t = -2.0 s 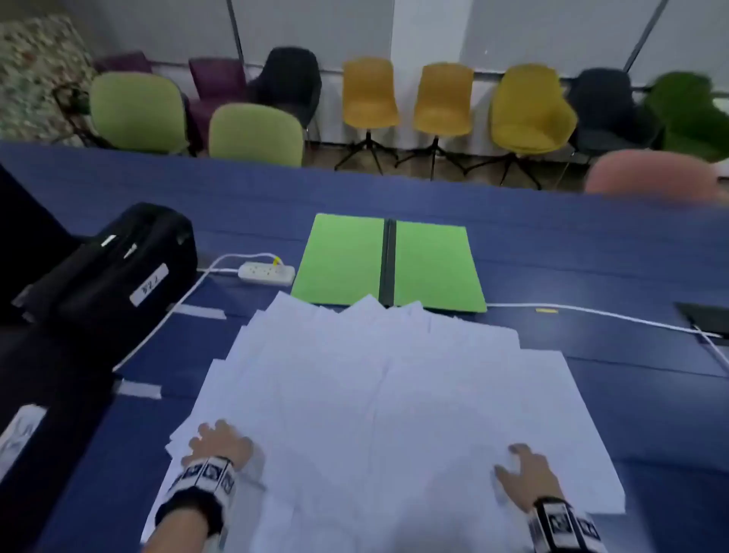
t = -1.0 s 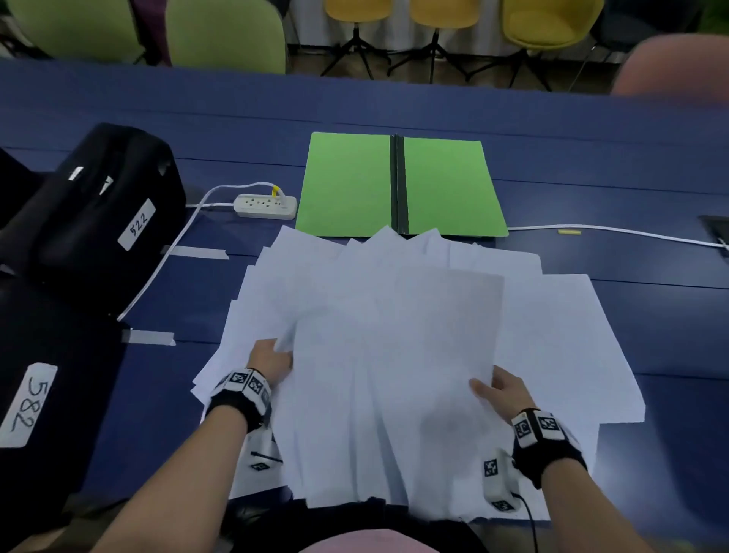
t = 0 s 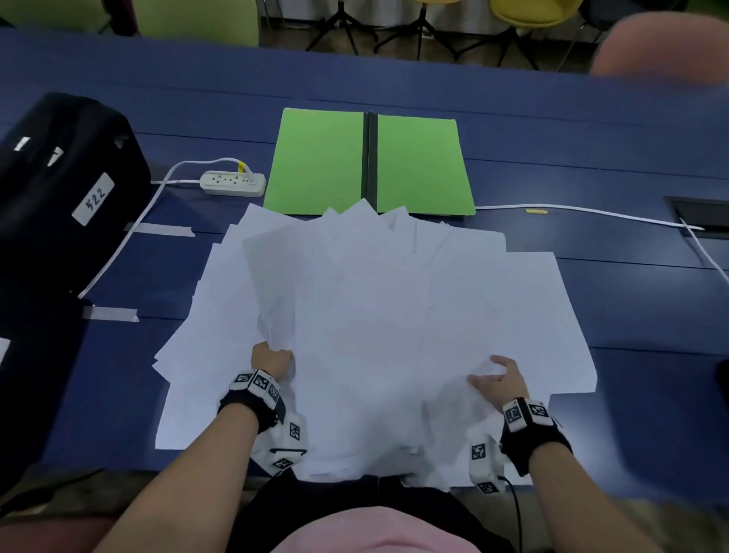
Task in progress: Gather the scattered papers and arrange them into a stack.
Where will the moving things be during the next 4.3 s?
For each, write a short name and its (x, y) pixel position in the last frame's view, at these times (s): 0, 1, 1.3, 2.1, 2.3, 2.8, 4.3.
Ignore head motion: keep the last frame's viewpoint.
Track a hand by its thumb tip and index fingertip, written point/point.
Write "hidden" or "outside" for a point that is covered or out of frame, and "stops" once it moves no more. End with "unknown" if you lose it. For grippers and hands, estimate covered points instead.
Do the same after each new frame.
left hand: (285, 359)/(288, 356) (302, 358)/(291, 361) (312, 360)/(292, 361) (296, 364)/(299, 367) (295, 365)/(296, 363) (292, 366)/(297, 370) (297, 362)/(291, 361)
right hand: (472, 381)/(495, 366) (451, 339)/(449, 336) (513, 350)/(556, 358) (476, 362)/(486, 379) (525, 349)/(528, 354) (489, 337)/(490, 339) (483, 343)/(518, 348)

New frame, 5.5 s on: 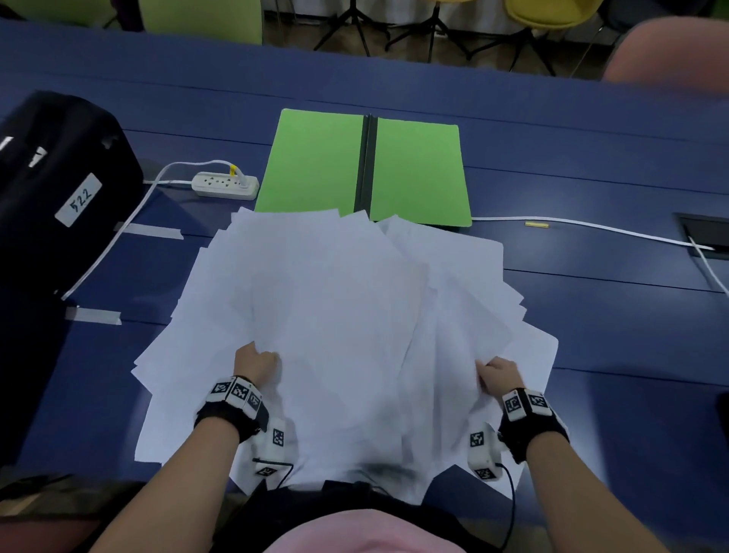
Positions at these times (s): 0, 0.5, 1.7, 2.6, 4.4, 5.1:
left hand: (269, 361)/(270, 362) (300, 366)/(278, 367) (278, 380)/(273, 375) (253, 377)/(256, 376) (288, 348)/(266, 351) (285, 362)/(279, 364)
right hand: (471, 366)/(483, 379) (434, 403)/(435, 409) (482, 381)/(488, 379) (573, 341)/(569, 340) (491, 387)/(492, 385) (589, 310)/(605, 310)

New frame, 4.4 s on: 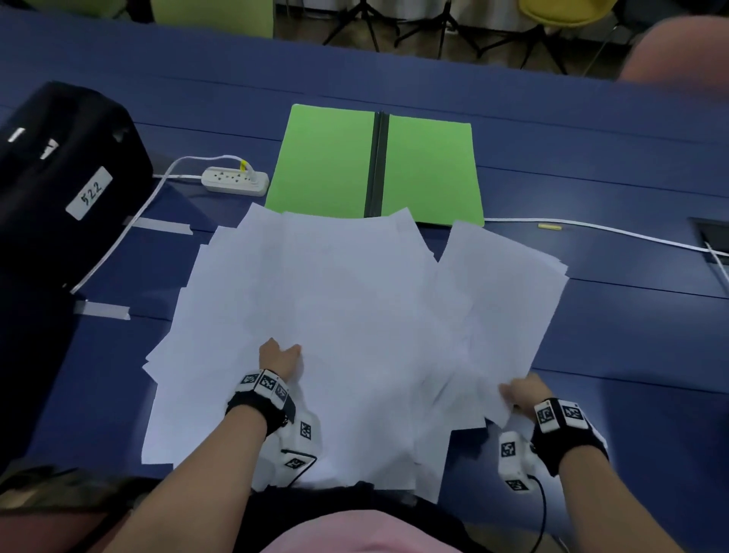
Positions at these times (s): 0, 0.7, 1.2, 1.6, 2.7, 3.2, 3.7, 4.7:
white paper sheets: (347, 344) (344, 349) (339, 354) (333, 355) (329, 357) (332, 352) stops
left hand: (297, 347)/(274, 349) (293, 360)/(287, 363) (328, 341)/(291, 357) (290, 366)/(299, 374) (293, 358)/(287, 368) (290, 323)/(294, 346) (319, 367)/(311, 358) (211, 345)/(163, 349)
right hand: (502, 391)/(503, 389) (607, 317)/(622, 316) (433, 374)/(439, 354) (447, 350)/(449, 338) (442, 340)/(433, 336) (396, 362)/(420, 323) (424, 358)/(464, 346) (421, 371)/(458, 380)

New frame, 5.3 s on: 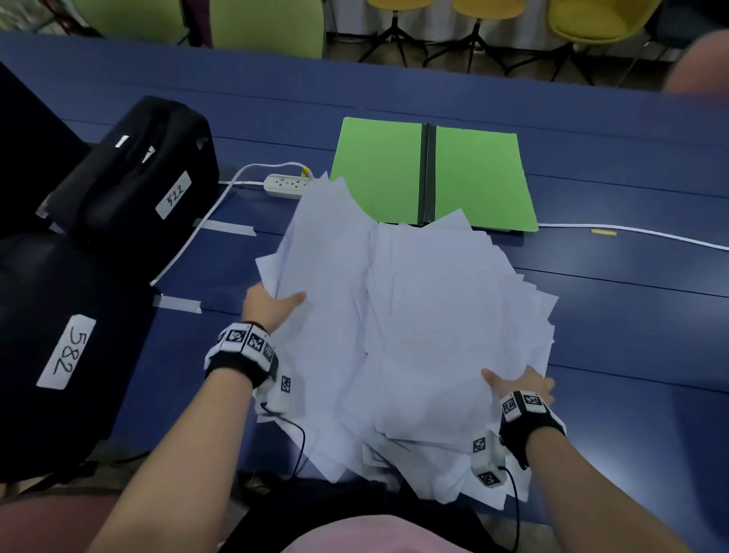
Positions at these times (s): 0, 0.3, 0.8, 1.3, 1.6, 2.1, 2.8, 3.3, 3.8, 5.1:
white paper sheets: (401, 342) (400, 342) (411, 325) (432, 307) (425, 343) (428, 342) (423, 340) (426, 337) (430, 337) (434, 336)
left hand: (301, 293)/(286, 287) (290, 283)/(275, 289) (357, 187)/(340, 189) (382, 208)/(380, 195) (391, 320)/(362, 320) (406, 336)/(414, 340) (322, 343)/(303, 341) (326, 269)/(318, 271) (408, 270)/(384, 256) (360, 270)/(349, 269)
right hand: (483, 371)/(514, 380) (484, 374)/(516, 380) (485, 376)/(509, 380) (507, 378)/(518, 389) (547, 358)/(532, 358) (500, 362)/(526, 358) (506, 368)/(536, 373) (509, 370)/(528, 372) (515, 365)/(539, 371) (497, 365)/(544, 363)

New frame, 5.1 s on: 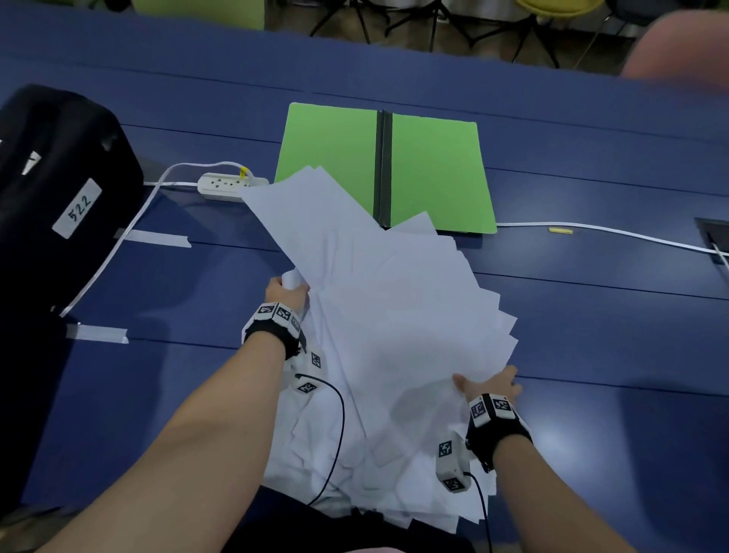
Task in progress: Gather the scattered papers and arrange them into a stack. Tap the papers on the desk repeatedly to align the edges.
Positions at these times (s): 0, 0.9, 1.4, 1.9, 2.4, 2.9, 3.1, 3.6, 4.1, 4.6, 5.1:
white paper sheets: (390, 353) (383, 368) (408, 362) (402, 376) (398, 371) (400, 368) (393, 365) (393, 374) (397, 377) (404, 378) (388, 378)
left hand: (308, 286)/(296, 285) (297, 211)/(309, 186) (367, 266)/(361, 224) (331, 366)/(308, 350) (324, 340)/(323, 349) (305, 335)/(274, 339) (342, 340)/(313, 339) (326, 382)/(318, 369) (350, 363)/(326, 360) (342, 388)/(321, 385) (331, 399)/(313, 403)
right hand: (454, 379)/(501, 374) (456, 384)/(506, 379) (496, 379)/(510, 380) (470, 384)/(481, 378) (450, 386)/(497, 370) (467, 380)/(508, 369) (449, 370)/(470, 358) (446, 393)/(475, 360) (440, 412)/(443, 389) (464, 422)/(471, 399) (447, 408)/(458, 391)

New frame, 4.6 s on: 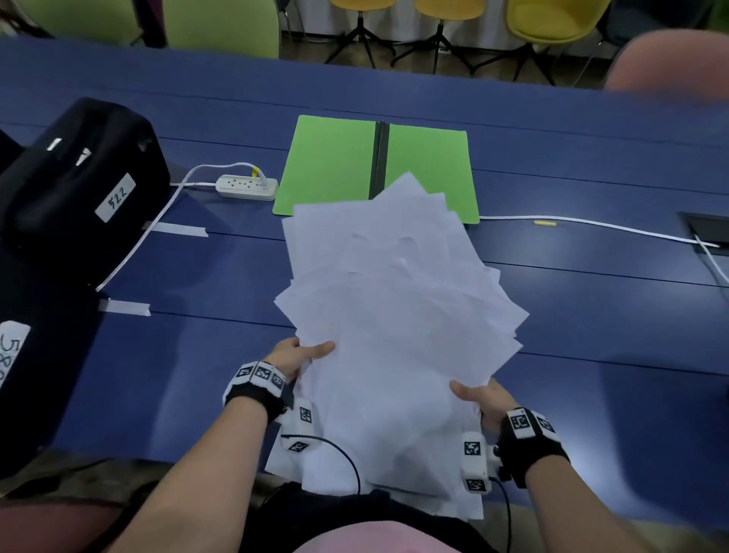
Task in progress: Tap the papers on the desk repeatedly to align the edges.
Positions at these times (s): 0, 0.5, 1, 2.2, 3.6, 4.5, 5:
white paper sheets: (393, 345) (378, 345) (377, 361) (363, 351) (421, 99) (409, 165) (393, 189)
left hand: (336, 352)/(318, 354) (325, 362)/(310, 368) (268, 356)/(247, 362) (322, 337)/(304, 330) (357, 189)/(339, 182) (364, 218)/(345, 217) (338, 231)/(322, 223)
right hand: (447, 383)/(455, 366) (430, 369)/(443, 360) (444, 380)/(451, 371) (397, 350)/(415, 339) (463, 205)/(475, 220) (449, 221)/(471, 216) (460, 239)/(479, 216)

